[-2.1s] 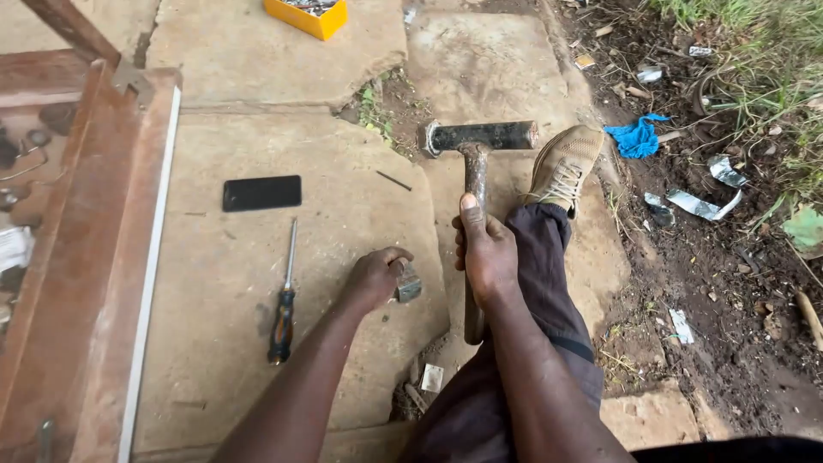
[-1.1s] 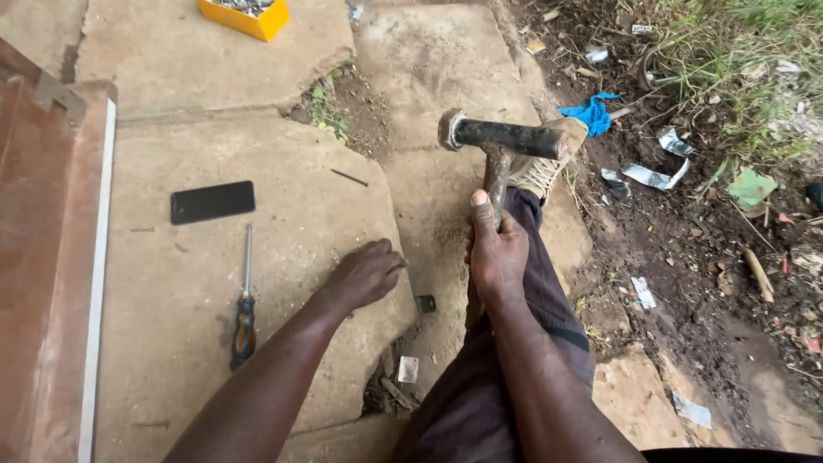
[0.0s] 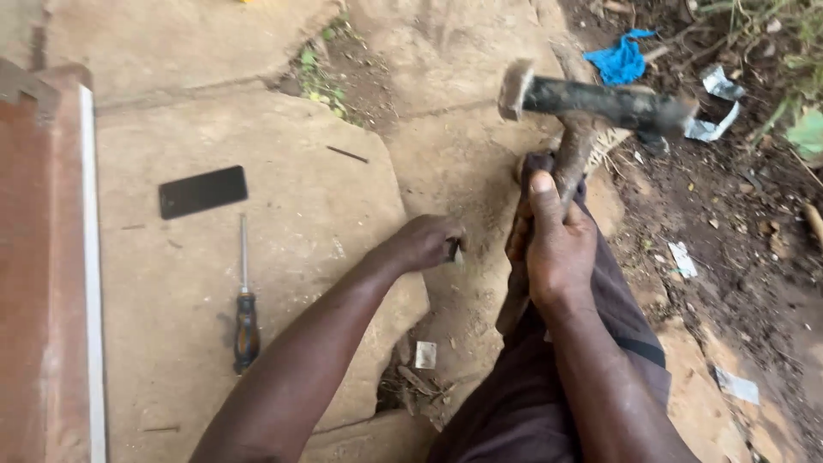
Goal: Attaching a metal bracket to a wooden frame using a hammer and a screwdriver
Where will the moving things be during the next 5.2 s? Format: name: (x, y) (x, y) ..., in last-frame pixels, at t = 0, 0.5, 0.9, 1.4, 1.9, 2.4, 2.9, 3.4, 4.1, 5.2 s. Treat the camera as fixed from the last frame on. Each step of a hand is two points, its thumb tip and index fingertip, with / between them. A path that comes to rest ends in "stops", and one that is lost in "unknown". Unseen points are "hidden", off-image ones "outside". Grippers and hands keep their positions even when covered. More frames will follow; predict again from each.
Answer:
metal hammer: (572, 152) (499, 184) (498, 214) (477, 234) (461, 240) (461, 262) (456, 269) (468, 255) (453, 273) (464, 264)
small metal bracket: (455, 248) (413, 260) (425, 256) (410, 255) (416, 260) (416, 258) (413, 258) (415, 260) (403, 261) (411, 260)
left hand: (451, 249)/(456, 237) (415, 238)/(429, 250) (435, 268)/(429, 236) (427, 269)/(418, 234) (407, 268)/(400, 255) (404, 266)/(400, 256) (402, 265)/(398, 254) (402, 263)/(398, 259) (392, 266)/(391, 260) (404, 270)/(397, 256)
right hand: (545, 179)/(527, 217) (476, 213)/(480, 242) (464, 233)/(482, 263) (484, 247)/(466, 278) (467, 257)/(455, 288) (459, 274)/(459, 301) (453, 290)/(462, 316) (464, 280)/(466, 297) (454, 290)/(460, 316) (461, 289)/(466, 310)

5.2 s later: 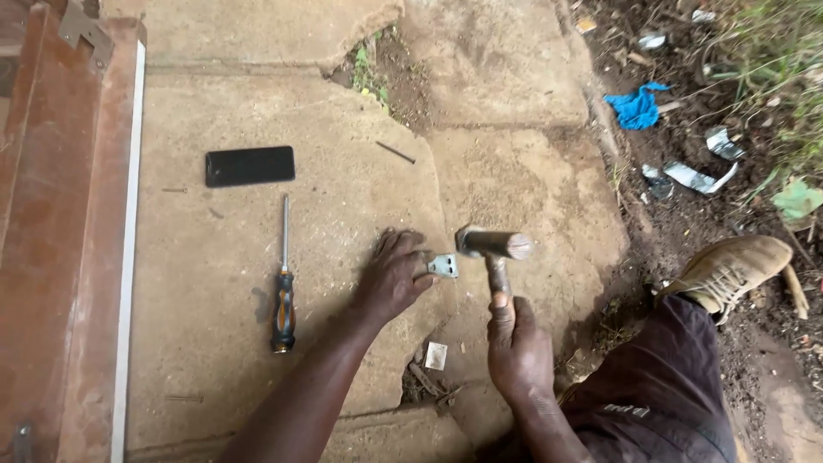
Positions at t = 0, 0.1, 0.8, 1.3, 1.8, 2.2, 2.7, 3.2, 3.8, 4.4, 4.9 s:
metal hammer: (498, 277) (493, 276) (510, 293) (509, 290) (496, 290) (504, 284) (516, 294) (474, 332) stops
small metal bracket: (442, 266) (442, 262) (428, 277) (433, 272) (437, 275) (438, 260) (435, 271) (420, 270) (485, 290) (488, 281) (464, 315)
left hand: (434, 275)/(429, 261) (434, 273)/(429, 259) (413, 285)/(417, 265) (419, 274)/(418, 262) (423, 276)/(422, 271) (425, 261)/(424, 255) (427, 282)/(417, 270) (419, 277)/(416, 261) (395, 178)/(411, 152) (289, 268)/(289, 250) (367, 364)/(373, 331)
right hand: (500, 299)/(495, 320) (495, 299)/(492, 318) (498, 300)/(497, 323) (492, 303)/(495, 322) (498, 309)/(489, 335) (510, 304)/(495, 322) (504, 299)/(506, 320) (479, 304)/(483, 304) (497, 290)/(485, 281) (500, 285)/(494, 274) (481, 333)/(453, 307)

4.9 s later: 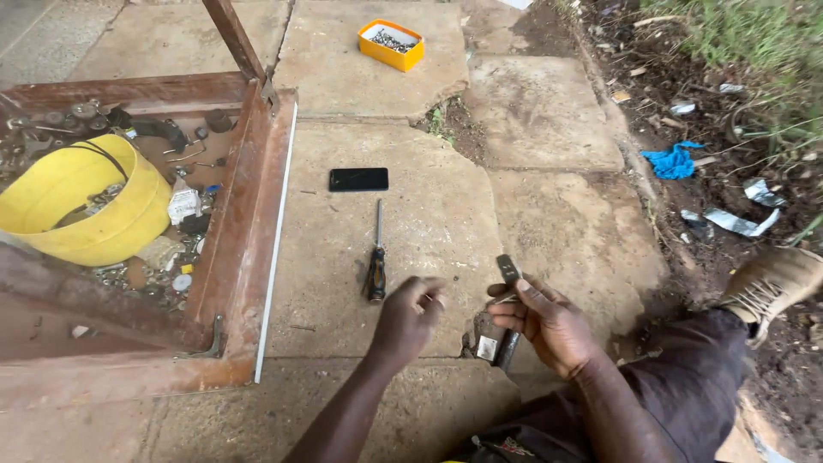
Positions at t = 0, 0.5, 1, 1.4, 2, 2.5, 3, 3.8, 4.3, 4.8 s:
small metal bracket: (509, 277) (368, 325) (228, 374) (215, 363) (219, 359) (221, 362) (218, 360) (224, 362) (197, 375) (215, 358)
left hand: (437, 304)/(442, 284) (365, 361)/(364, 351) (226, 401)/(146, 356) (217, 377)/(189, 346) (196, 387)/(172, 353) (208, 386)/(189, 350) (217, 369)/(197, 340) (202, 364)/(205, 343) (175, 379)/(172, 356) (181, 377)/(169, 375)
right hand: (522, 286)/(501, 275) (382, 328)/(379, 320) (233, 367)/(251, 365) (223, 371)/(223, 359) (254, 393)/(237, 372) (244, 384)/(234, 348) (235, 407)/(244, 342) (233, 430)/(241, 348) (299, 389)/(292, 373) (303, 382)/(303, 369)

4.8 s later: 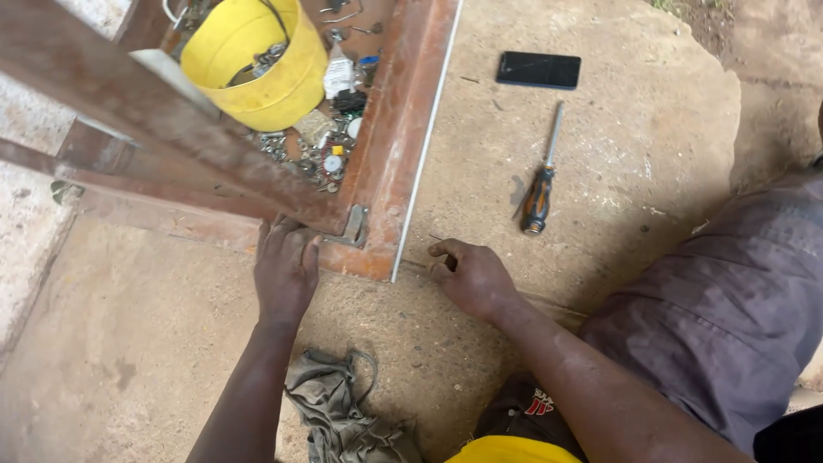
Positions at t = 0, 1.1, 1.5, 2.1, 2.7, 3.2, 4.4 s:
small metal bracket: (351, 229) (357, 211) (356, 222) (349, 221) (357, 213) (357, 219) (327, 229)
left hand: (322, 240)/(312, 236) (347, 233)/(318, 218) (340, 242)/(322, 217) (334, 247)/(306, 206) (350, 232)/(329, 207) (345, 239)/(301, 205) (347, 233)/(312, 224)
right hand: (437, 271)/(434, 258) (415, 264)/(410, 254) (418, 283)/(416, 269) (433, 285)/(430, 274) (423, 268)/(414, 256) (426, 299)/(430, 285) (468, 297)/(468, 285)

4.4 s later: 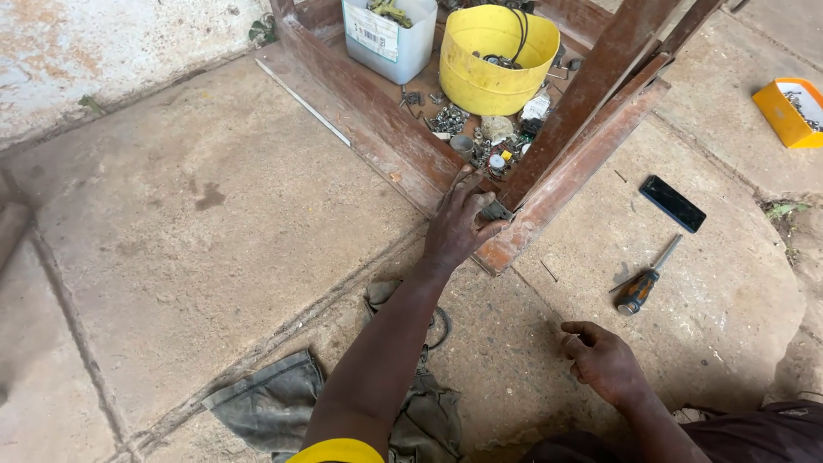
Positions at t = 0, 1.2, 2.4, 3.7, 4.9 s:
left hand: (506, 225)/(489, 198) (520, 261)/(513, 232) (492, 223)/(475, 209) (498, 223)/(489, 205) (497, 217)/(475, 221)
right hand: (566, 340)/(561, 333) (560, 317)/(568, 292) (519, 232)/(535, 230) (515, 270)/(524, 255) (536, 268)/(521, 263)

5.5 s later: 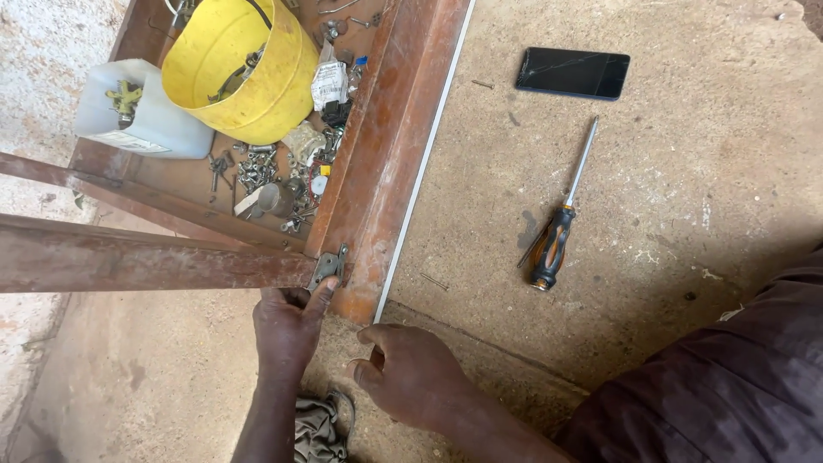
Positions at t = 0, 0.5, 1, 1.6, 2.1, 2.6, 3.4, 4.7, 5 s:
small metal bracket: (325, 270) (329, 273) (328, 272) (316, 278) (305, 296) (308, 285) (422, 337) (441, 336) (441, 336)
left hand: (332, 286)/(311, 318) (340, 292)/(298, 324) (338, 291)/(294, 293) (333, 291)/(265, 278) (286, 308)/(231, 279) (338, 298)/(283, 282) (433, 332)/(419, 323) (320, 419)/(313, 400) (379, 372)/(374, 352)
right hand: (363, 369)/(369, 342) (381, 370)/(385, 341) (518, 251)/(522, 234) (537, 257)/(566, 248) (556, 252)/(587, 244) (548, 262)/(559, 255) (566, 261)/(566, 260) (593, 227)/(591, 228) (536, 271)/(529, 270)

